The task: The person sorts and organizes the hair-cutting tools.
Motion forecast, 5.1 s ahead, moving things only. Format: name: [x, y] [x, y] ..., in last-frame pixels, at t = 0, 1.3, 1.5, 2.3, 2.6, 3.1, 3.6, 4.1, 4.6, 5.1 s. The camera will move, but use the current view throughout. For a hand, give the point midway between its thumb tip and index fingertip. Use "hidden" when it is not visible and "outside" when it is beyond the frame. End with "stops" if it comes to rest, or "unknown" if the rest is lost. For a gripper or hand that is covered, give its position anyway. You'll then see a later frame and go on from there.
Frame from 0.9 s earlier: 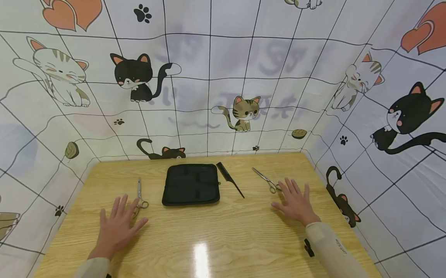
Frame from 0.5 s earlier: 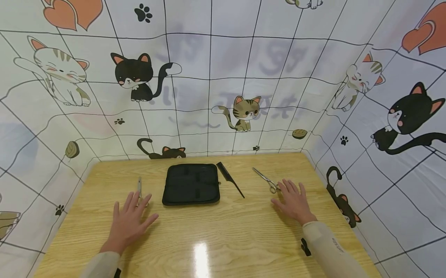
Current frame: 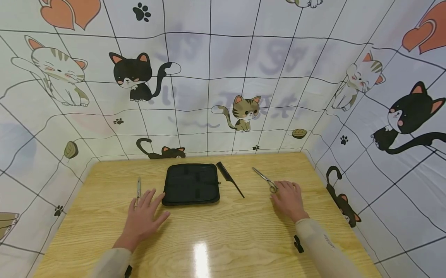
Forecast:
silver hair scissors: [266, 180] [265, 178] [265, 179] [262, 177] [261, 178] [261, 180] [259, 179] [255, 177] [250, 179] [246, 181]
left hand: [169, 204] [192, 201] [196, 201] [201, 202] stops
right hand: [275, 189] [268, 180] [268, 180] [269, 182] [268, 183] [267, 185] [264, 183] [259, 181] [253, 182] [248, 183]

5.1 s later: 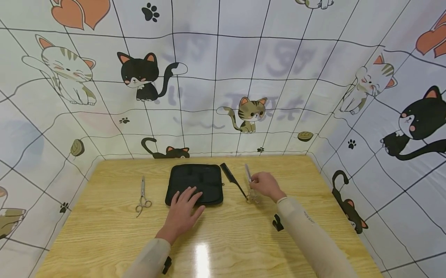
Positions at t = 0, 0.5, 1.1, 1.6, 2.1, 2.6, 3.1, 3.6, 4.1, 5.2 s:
silver hair scissors: [250, 183] [242, 186] [234, 191] [227, 193] [223, 194] [219, 196] [216, 196] [213, 197] [205, 193] [187, 189]
left hand: [205, 201] [211, 198] [217, 198] [223, 199] [226, 202] [223, 203] [219, 201] [215, 200] [208, 197] [186, 195]
right hand: [253, 185] [246, 187] [237, 190] [231, 193] [226, 194] [223, 195] [221, 195] [221, 196] [220, 188] [217, 191]

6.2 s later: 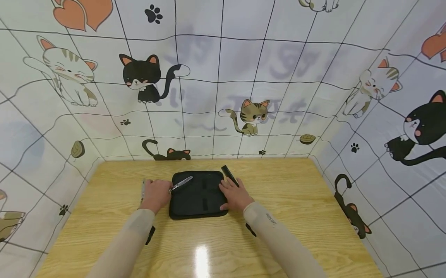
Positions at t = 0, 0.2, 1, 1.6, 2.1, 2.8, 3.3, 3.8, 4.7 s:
silver hair scissors: [173, 188] [172, 188] [172, 191] [173, 190] [176, 189] [181, 186] [183, 187] [187, 186] [189, 186]
black zippered tool case: [199, 195] hidden hidden hidden [202, 203] [202, 203] [202, 203] [202, 203] hidden
left hand: [172, 192] [171, 192] [173, 194] [175, 192] [179, 190] [182, 188] [184, 189] [188, 189] [190, 189]

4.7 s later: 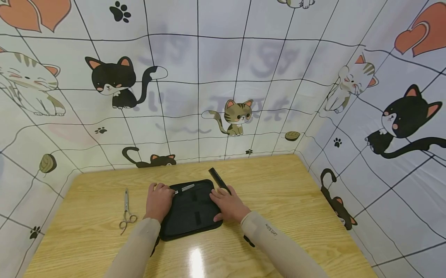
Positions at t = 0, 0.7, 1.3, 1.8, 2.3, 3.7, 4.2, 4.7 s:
left hand: [176, 195] [166, 197] [166, 199] [166, 198] [166, 197] [170, 196] [172, 196] [176, 195]

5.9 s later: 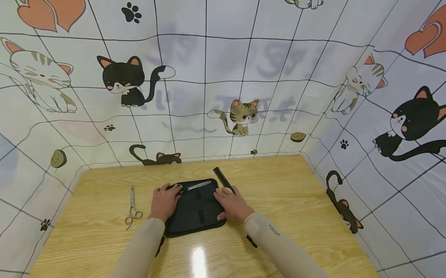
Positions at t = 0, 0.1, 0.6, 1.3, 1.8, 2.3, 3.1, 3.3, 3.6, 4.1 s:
left hand: [184, 191] [183, 191] [180, 194] [167, 193] [142, 196] [135, 207] [139, 213] stops

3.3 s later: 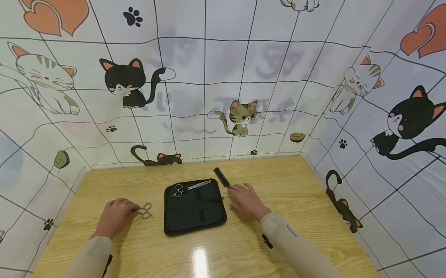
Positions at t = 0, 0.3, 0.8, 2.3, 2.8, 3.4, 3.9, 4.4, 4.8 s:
silver hair scissors: [136, 210] [135, 210] [135, 210] [151, 205] [168, 204] [184, 205] [195, 206] [201, 205] [204, 206]
left hand: [141, 212] [140, 211] [139, 210] [154, 203] [171, 203] [187, 204] [200, 204] [204, 204] [207, 204]
right hand: [231, 197] [231, 197] [231, 198] [223, 196] [219, 198] [210, 200] [207, 201] [209, 202] [211, 205]

